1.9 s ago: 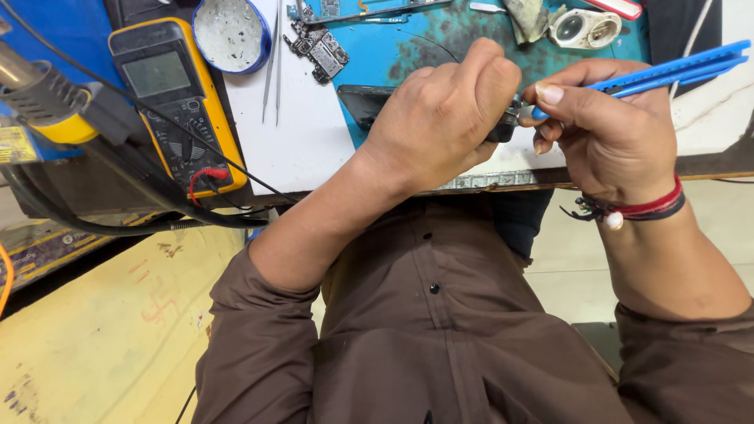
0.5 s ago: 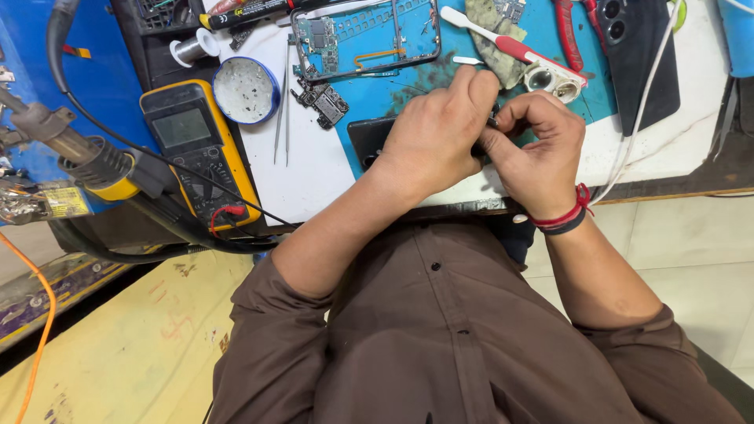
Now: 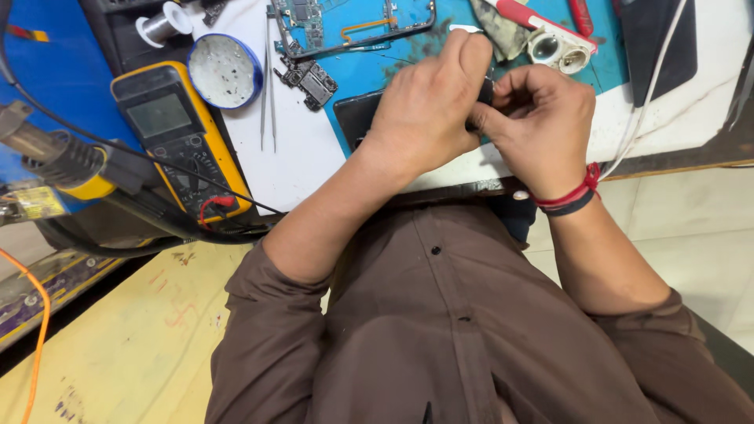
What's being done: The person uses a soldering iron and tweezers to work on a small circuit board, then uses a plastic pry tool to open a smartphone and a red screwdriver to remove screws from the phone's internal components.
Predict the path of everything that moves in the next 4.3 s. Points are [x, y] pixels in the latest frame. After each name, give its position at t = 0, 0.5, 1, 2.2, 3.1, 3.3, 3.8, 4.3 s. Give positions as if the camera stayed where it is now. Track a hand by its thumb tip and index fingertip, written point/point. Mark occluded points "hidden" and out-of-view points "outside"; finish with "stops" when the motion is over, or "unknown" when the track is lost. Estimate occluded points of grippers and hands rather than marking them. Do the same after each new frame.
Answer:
black smartphone: [401, 118] [403, 114] [404, 111] [456, 201] [451, 187] [451, 179] [454, 176] [456, 186]
black phone back cover: [401, 118] [403, 114] [404, 111] [452, 208] [443, 217] [446, 208] [452, 207] [456, 224]
left hand: [472, 122]/[473, 64] [470, 125]/[471, 56] [479, 115]/[466, 51] [449, 124]/[504, 160] [452, 126]/[501, 178] [451, 128]/[506, 173] [447, 129]/[497, 180] [449, 125]/[506, 163]
right hand: [475, 102]/[500, 99] [472, 104]/[495, 105] [472, 114]/[496, 120] [456, 185]/[478, 147] [476, 193]/[474, 174] [467, 197]/[482, 160] [461, 198]/[476, 178] [510, 222]/[479, 212]

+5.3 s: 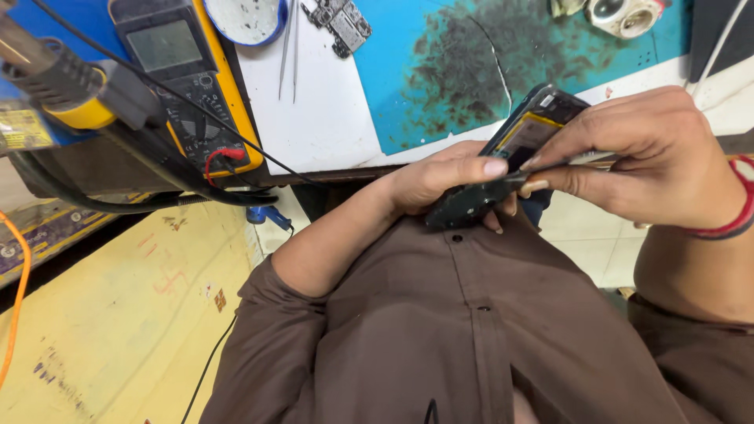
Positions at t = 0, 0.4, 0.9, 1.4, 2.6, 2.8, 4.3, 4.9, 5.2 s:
black smartphone: [516, 147] [425, 17] [416, 46] [415, 49] [430, 61] [434, 67] [461, 89] [472, 67] [472, 67]
black phone back cover: [512, 183] outside [464, 3] [458, 7] [524, 7] outside hidden outside outside
left hand: [499, 160]/[532, 171] [457, 34]/outside [469, 69]/[449, 5] [470, 68]/[447, 1] [485, 97]/[460, 18] [486, 102]/[463, 18] [484, 94]/[489, 63] [448, 134]/[443, 118] [418, 191]/[427, 182]
right hand: [545, 174]/[545, 156] [476, 88]/[498, 30] [485, 77]/[483, 62] [486, 87]/[495, 59] [492, 61]/[491, 63] [510, 53]/[502, 53] unknown

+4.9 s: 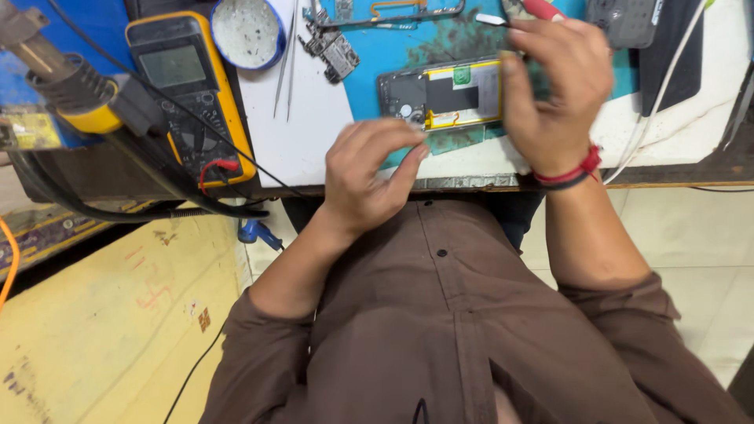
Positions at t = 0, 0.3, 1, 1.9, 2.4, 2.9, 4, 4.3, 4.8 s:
black smartphone: [454, 97] [454, 97] [454, 97] [454, 97] [454, 97] [454, 97] [430, 103] [428, 101] [436, 103]
red screwdriver: hidden hidden hidden hidden hidden hidden [426, 75] [418, 70] [431, 57]
left hand: [428, 154]/[423, 140] [403, 208]/[412, 200] [434, 154]/[436, 133] [441, 157]/[444, 138] [394, 216]/[392, 205] [414, 151]/[376, 91] [429, 147]/[377, 59] [431, 148]/[377, 58] [433, 144]/[369, 56]
right hand: [508, 56]/[517, 35] [378, 71]/[370, 48] [513, 113]/[520, 105] [604, 45]/[606, 26] unknown

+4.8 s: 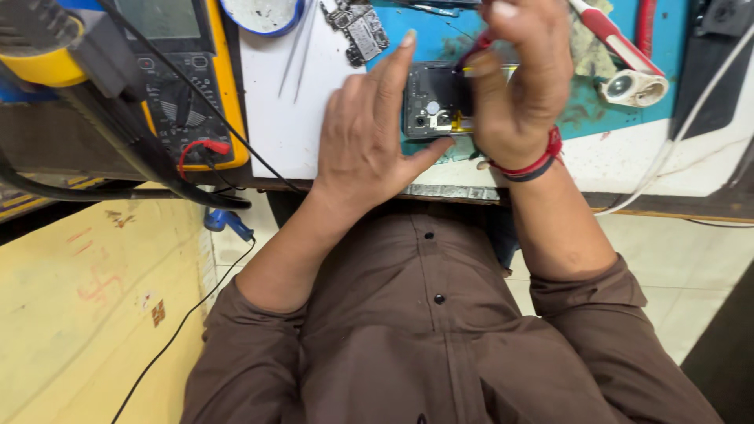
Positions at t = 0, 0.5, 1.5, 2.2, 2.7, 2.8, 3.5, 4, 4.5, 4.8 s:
black smartphone: [465, 101] [468, 104] [470, 106] [470, 101] [461, 104] [477, 104] [481, 107] [480, 106] [475, 108] [474, 108]
red screwdriver: [478, 47] [480, 53] [501, 47] [502, 40] [454, 59] [460, 41] [454, 52] [460, 44] [476, 40] [490, 40]
left hand: [450, 146]/[404, 36] [449, 155]/[417, 39] [449, 155]/[426, 30] [451, 141]/[423, 46] [454, 160]/[422, 33] [453, 158]/[422, 29] [453, 159]/[417, 28] [453, 159]/[417, 28] [455, 158]/[417, 31] [415, 94]/[412, 82]
right hand: [473, 52]/[494, 17] [493, 51]/[501, 23] [503, 57]/[531, 16] [513, 47]/[556, 3] [461, 50]/[471, 23] [455, 45]/[470, 14] [465, 52]/[467, 17] [459, 46]/[468, 8] [485, 34]/outside [495, 41]/[542, 2]

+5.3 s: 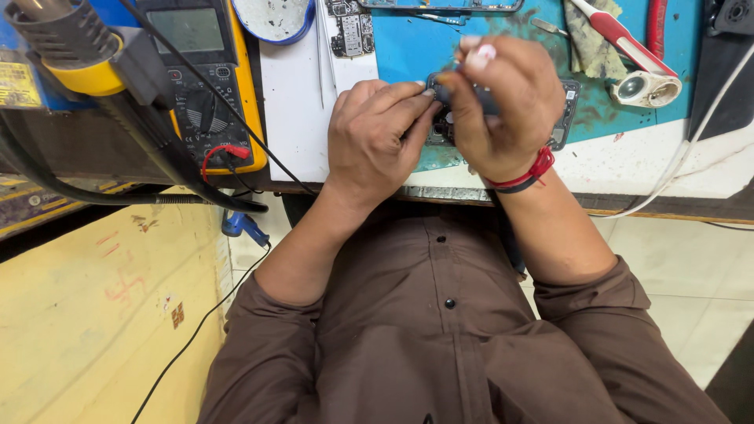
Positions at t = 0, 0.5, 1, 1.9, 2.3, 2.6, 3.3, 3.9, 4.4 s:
red screwdriver: [459, 68] [448, 67] [438, 71] [446, 62] [444, 70] [496, 47] [465, 100] [444, 105] [453, 99]
left hand: [433, 109]/[428, 97] [433, 110]/[428, 99] [431, 109]/[428, 97] [431, 111]/[428, 97] [432, 109]/[430, 95] [426, 103]/[424, 83] [422, 92]/[415, 89] [395, 63]/[396, 4] [442, 152]/[415, 36]
right hand: [450, 71]/[474, 57] [444, 65]/[454, 42] [445, 48]/[440, 27] [456, 53]/[451, 28] [459, 58]/[459, 29] [515, 43]/[555, 7] [475, 104]/[501, 81] [445, 104]/[447, 88] [453, 104]/[459, 86]

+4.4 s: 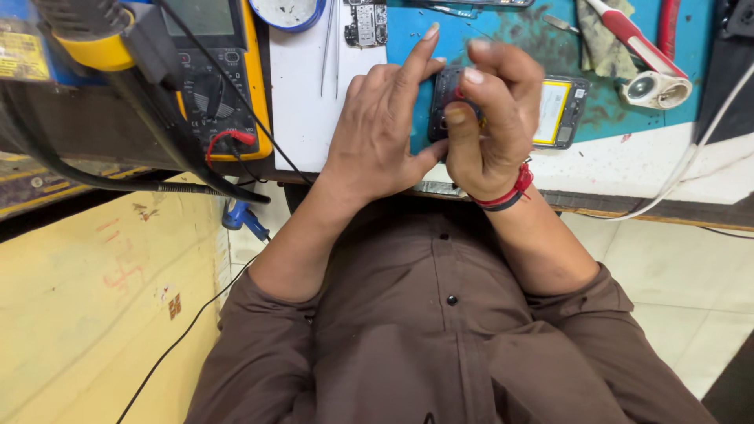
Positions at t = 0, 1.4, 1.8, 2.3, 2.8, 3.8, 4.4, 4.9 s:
red screwdriver: [462, 92] [521, 101] [474, 117] [450, 127] [435, 122] [431, 111] [493, 105] [495, 117]
left hand: [447, 148]/[426, 27] [435, 113]/[436, 98] [435, 110]/[435, 84] [420, 142]/[444, 63] [416, 139]/[451, 42] [428, 141]/[429, 32] [444, 150]/[446, 77] [436, 112]/[429, 101]
right hand: [461, 97]/[468, 78] [530, 112]/[590, 85] [479, 127]/[508, 104] [435, 141]/[445, 135] [427, 127]/[430, 111] [443, 122]/[444, 109] [502, 112]/[548, 82] [499, 128]/[541, 103]

